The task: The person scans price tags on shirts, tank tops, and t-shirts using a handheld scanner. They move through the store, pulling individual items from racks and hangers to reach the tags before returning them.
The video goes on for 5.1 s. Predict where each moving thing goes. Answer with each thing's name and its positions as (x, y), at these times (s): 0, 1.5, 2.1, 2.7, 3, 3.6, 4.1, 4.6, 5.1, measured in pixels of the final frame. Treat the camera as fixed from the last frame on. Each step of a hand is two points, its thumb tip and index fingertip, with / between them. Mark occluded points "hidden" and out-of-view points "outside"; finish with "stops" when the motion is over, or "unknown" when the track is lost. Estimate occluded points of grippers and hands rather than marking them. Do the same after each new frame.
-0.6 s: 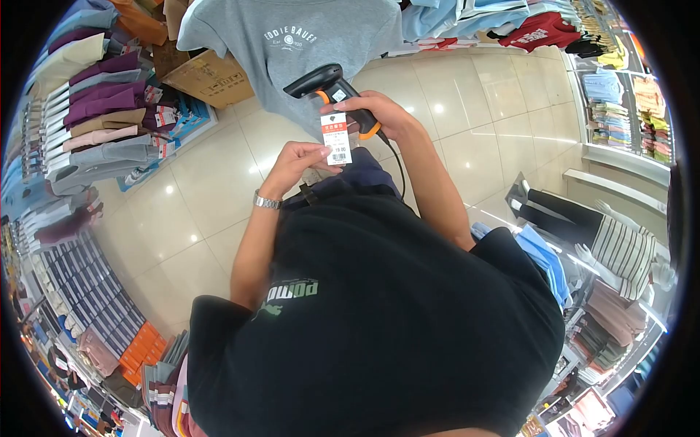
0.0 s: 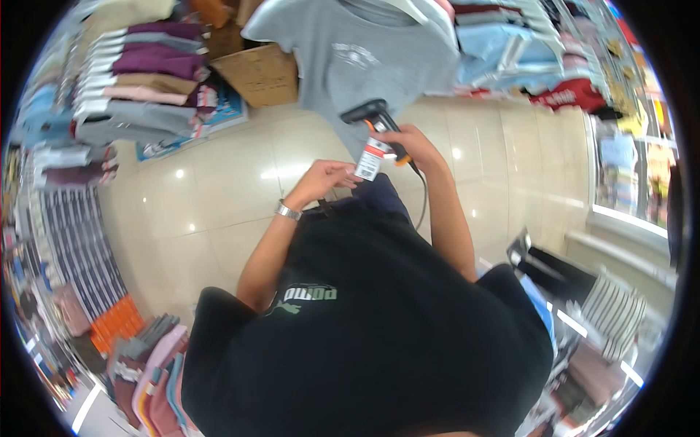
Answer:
black and orange handheld barcode scanner: (378, 118) (211, 144) (182, 143) (137, 199) (125, 199) (121, 191) (142, 188) (145, 188) (141, 192)
grey Eddie Bauer t-shirt: (359, 63) (337, 45) stops
grey t-shirt with necklace chain: (137, 120) (137, 120) (138, 127) (136, 150) (117, 160) (114, 172) (126, 180) (127, 177) (130, 171)
left hand: (351, 169)/(357, 169) (134, 157)/(130, 158) (139, 137)/(139, 132) (141, 198)/(147, 180) (141, 217)/(153, 198) (131, 218)/(144, 202) (146, 224)/(152, 207) (140, 227)/(144, 207) (143, 225)/(145, 208)
right hand: (380, 136)/(377, 140) (219, 150)/(218, 141) (186, 152)/(191, 142) (136, 212)/(144, 207) (123, 212)/(133, 211) (121, 203)/(131, 203) (142, 198)/(144, 195) (147, 202)/(147, 195) (143, 201)/(141, 200)

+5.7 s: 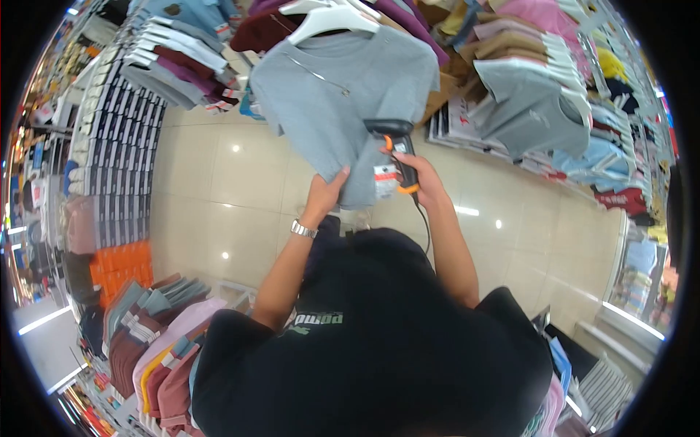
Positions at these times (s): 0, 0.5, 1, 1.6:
black and orange handheld barcode scanner: (398, 142) (394, 130) (385, 159) (422, 232)
grey t-shirt with necklace chain: (339, 107) (345, 88) (338, 70) (338, 70)
left hand: (347, 170)/(343, 169) (304, 202)/(305, 202) (282, 261)/(282, 259) (305, 219)/(309, 219)
right hand: (399, 158)/(386, 154) (391, 142)/(391, 147) (382, 171)/(387, 175) (416, 237)/(419, 245)

